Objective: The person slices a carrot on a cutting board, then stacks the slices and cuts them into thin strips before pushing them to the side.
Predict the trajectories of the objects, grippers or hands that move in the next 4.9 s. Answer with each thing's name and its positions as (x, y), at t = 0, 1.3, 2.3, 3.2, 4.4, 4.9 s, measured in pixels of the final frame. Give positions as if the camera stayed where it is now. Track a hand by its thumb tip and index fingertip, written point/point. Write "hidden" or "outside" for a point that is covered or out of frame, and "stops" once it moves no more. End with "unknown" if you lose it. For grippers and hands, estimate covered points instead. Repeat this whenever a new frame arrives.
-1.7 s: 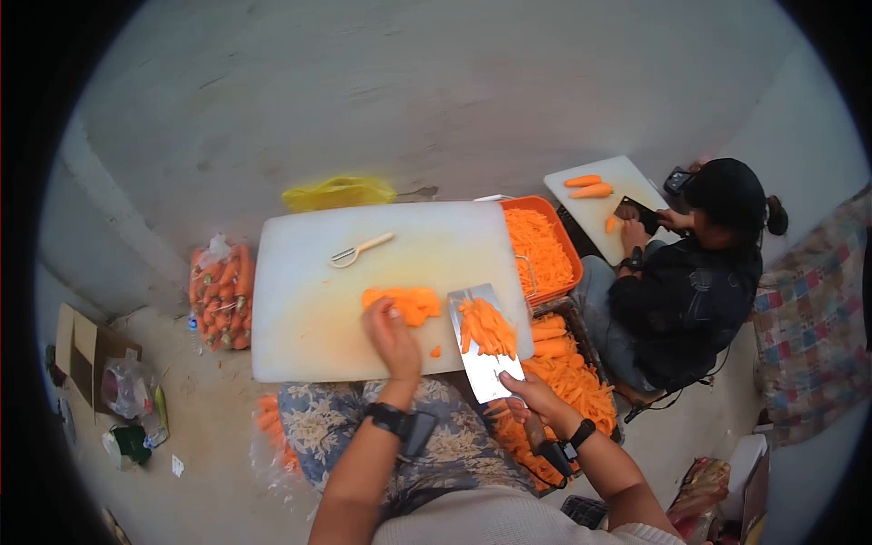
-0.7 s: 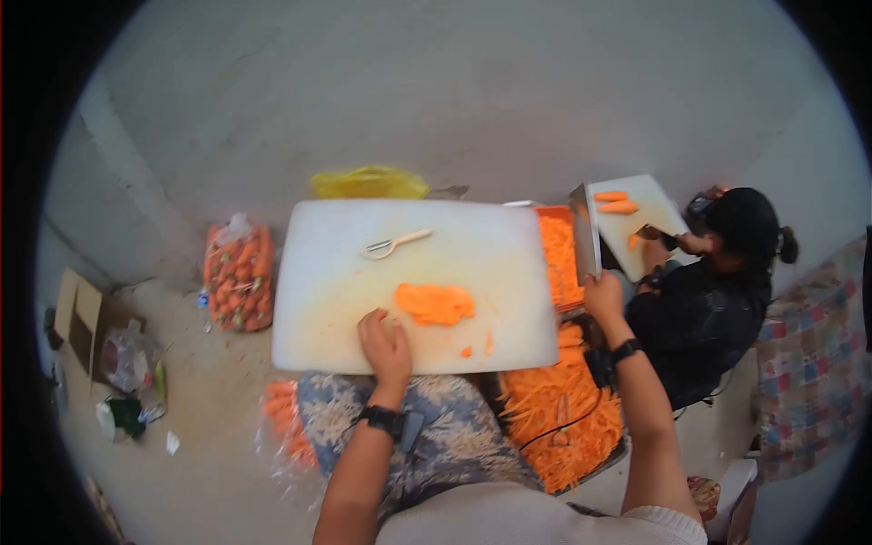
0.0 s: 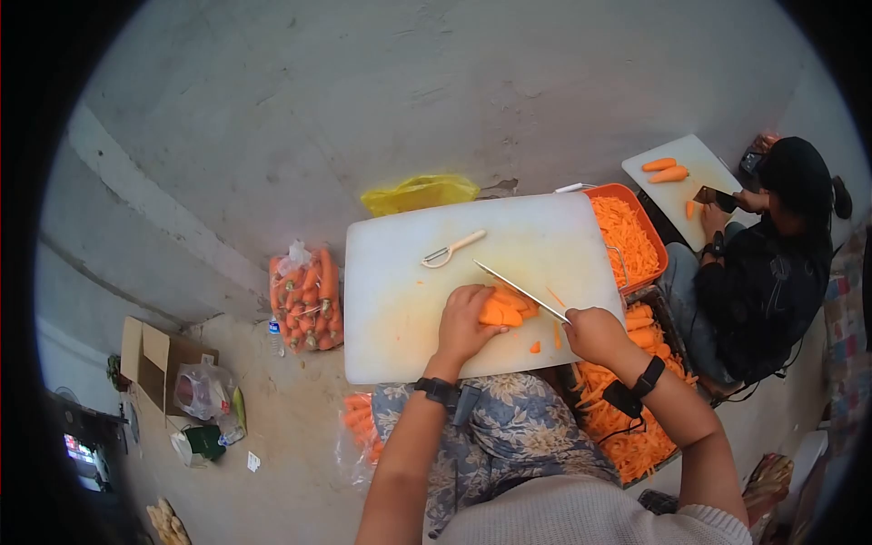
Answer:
steel cleaver: (522, 292) (536, 303) (513, 309) (493, 322) (490, 325) (481, 315)
stack of carrot slices: (503, 307) (507, 335) stops
left hand: (503, 331)/(490, 289) (515, 348)/(502, 320) (494, 353)/(484, 331) (496, 351)/(487, 326) stops
right hand: (567, 328)/(575, 328) (577, 342)/(587, 344) (560, 337)/(566, 333) (555, 333)/(558, 328) (547, 333)/(558, 331) (534, 330)/(547, 328)

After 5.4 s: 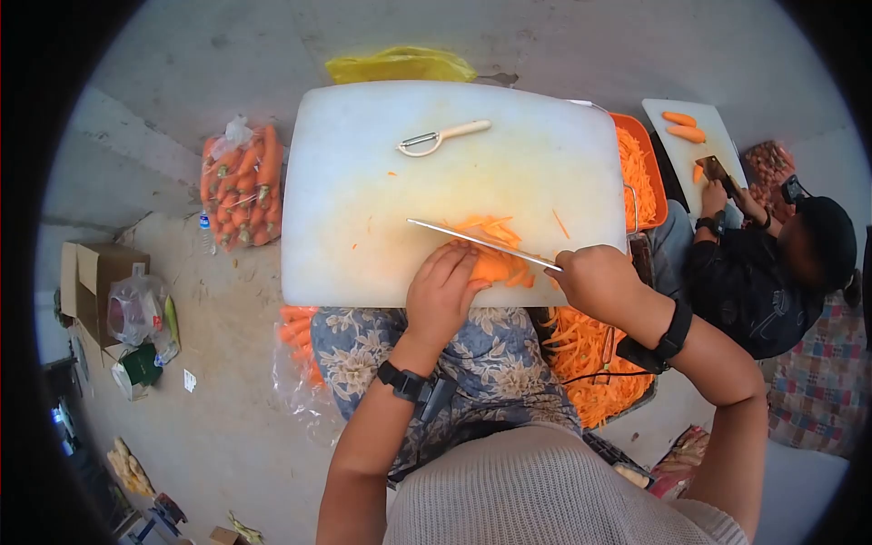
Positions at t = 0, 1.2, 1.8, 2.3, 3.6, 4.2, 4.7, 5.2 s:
steel cleaver: (484, 244) (480, 251) (463, 243) (476, 256) (479, 255) (462, 240) (476, 260) (463, 251)
right hand: (552, 274)/(571, 276) (567, 288)/(568, 283) (541, 274)/(547, 272) (568, 290)/(567, 286) (564, 292)/(568, 292) (523, 275)/(541, 274) (560, 297)/(567, 296) (539, 286)/(545, 281)

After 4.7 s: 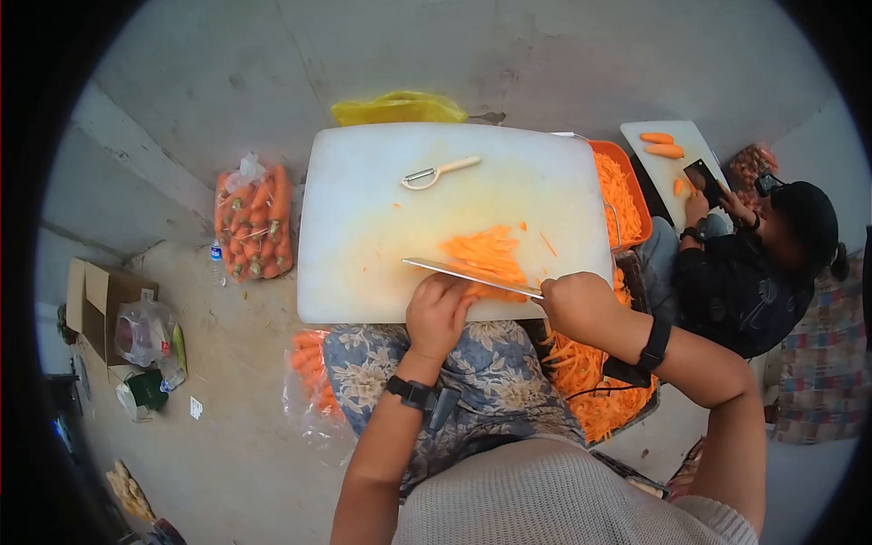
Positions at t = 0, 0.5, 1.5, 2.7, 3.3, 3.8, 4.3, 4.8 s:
steel cleaver: (473, 278) (461, 273) (469, 276) (473, 279) (462, 263) (471, 281) (454, 251) (474, 275)
right hand: (549, 306)/(557, 305) (531, 300)/(536, 295) (532, 302)/(547, 299) (536, 307)/(552, 306) (524, 297)/(543, 301) (541, 312)/(550, 310) (505, 291)/(521, 293) (536, 305)/(554, 309)

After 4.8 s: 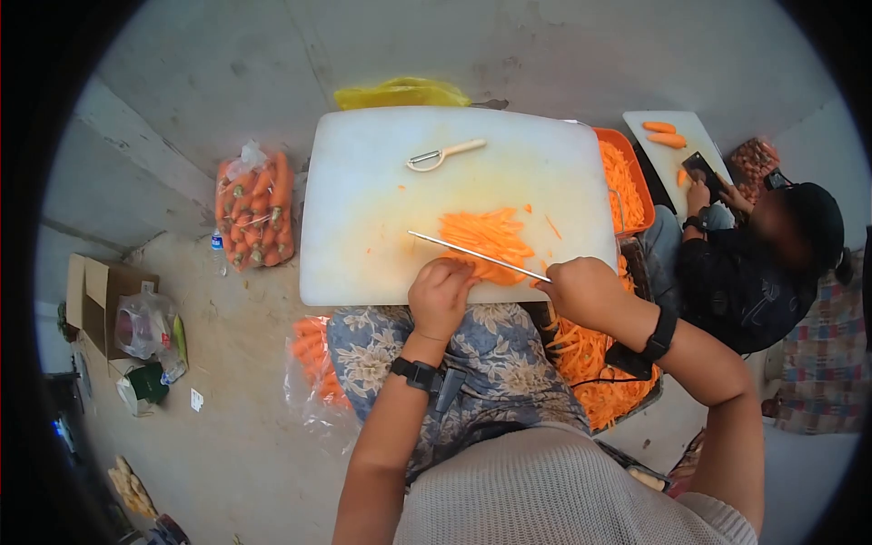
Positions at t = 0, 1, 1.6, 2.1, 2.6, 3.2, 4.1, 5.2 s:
steel cleaver: (480, 256) (471, 252) (485, 266) (463, 233) (474, 255) (453, 252) (478, 241) (469, 233)
right hand: (542, 286)/(560, 290) (530, 287)/(550, 291) (547, 299)/(563, 297) (514, 275)/(530, 275) (535, 293)/(551, 294) (522, 289)/(529, 287) (536, 288)/(549, 291) (523, 282)/(538, 287)

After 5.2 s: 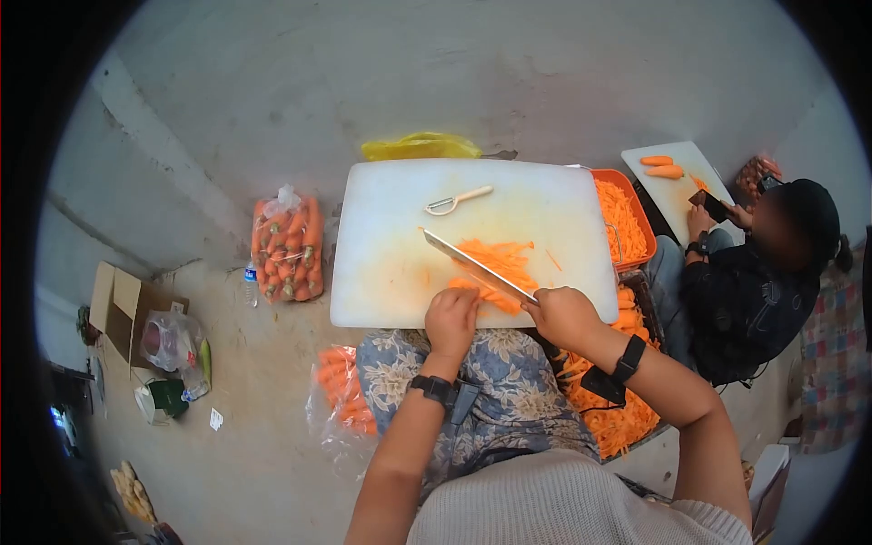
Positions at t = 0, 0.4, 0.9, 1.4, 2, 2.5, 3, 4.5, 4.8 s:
steel cleaver: (480, 267) (479, 282) (468, 278) (474, 276) (471, 277) (468, 259) (470, 280) (461, 272) (472, 280)
right hand: (527, 308)/(542, 313) (530, 320)/(545, 323) (520, 312)/(529, 314) (524, 316)/(538, 318) (519, 315)/(535, 317) (513, 303)/(529, 308) (521, 313)/(539, 314) (506, 311)/(518, 315) (517, 318)/(532, 322)

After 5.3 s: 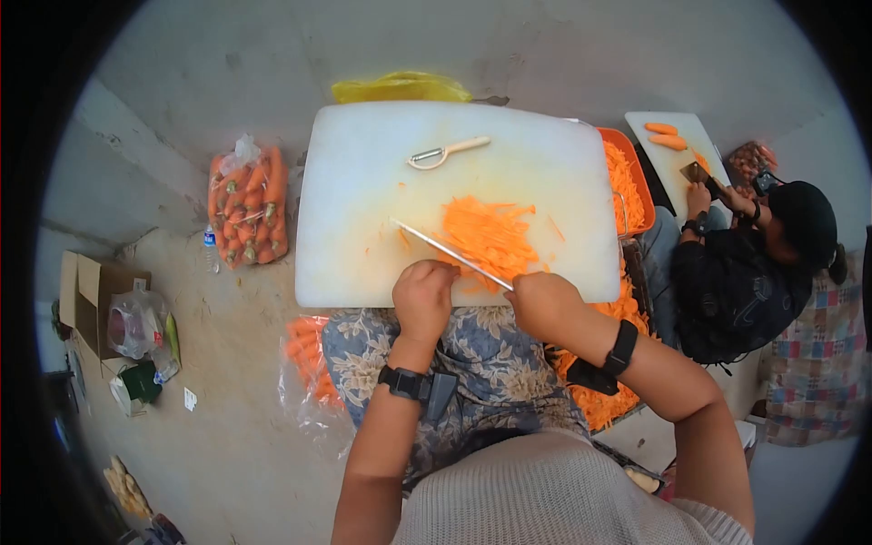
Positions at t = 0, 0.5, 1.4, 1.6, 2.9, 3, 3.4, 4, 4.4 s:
steel cleaver: (452, 253) (456, 244) (462, 240) (467, 254) (456, 257) (454, 258) (460, 229) (439, 246) (467, 212)
right hand: (512, 307)/(527, 308) (509, 294)/(526, 300) (505, 294)/(522, 300) (516, 305)/(533, 309) (511, 312)/(524, 315) (504, 312)/(521, 316) (493, 287)/(507, 295) (488, 301)/(501, 305) (495, 275)/(508, 276)

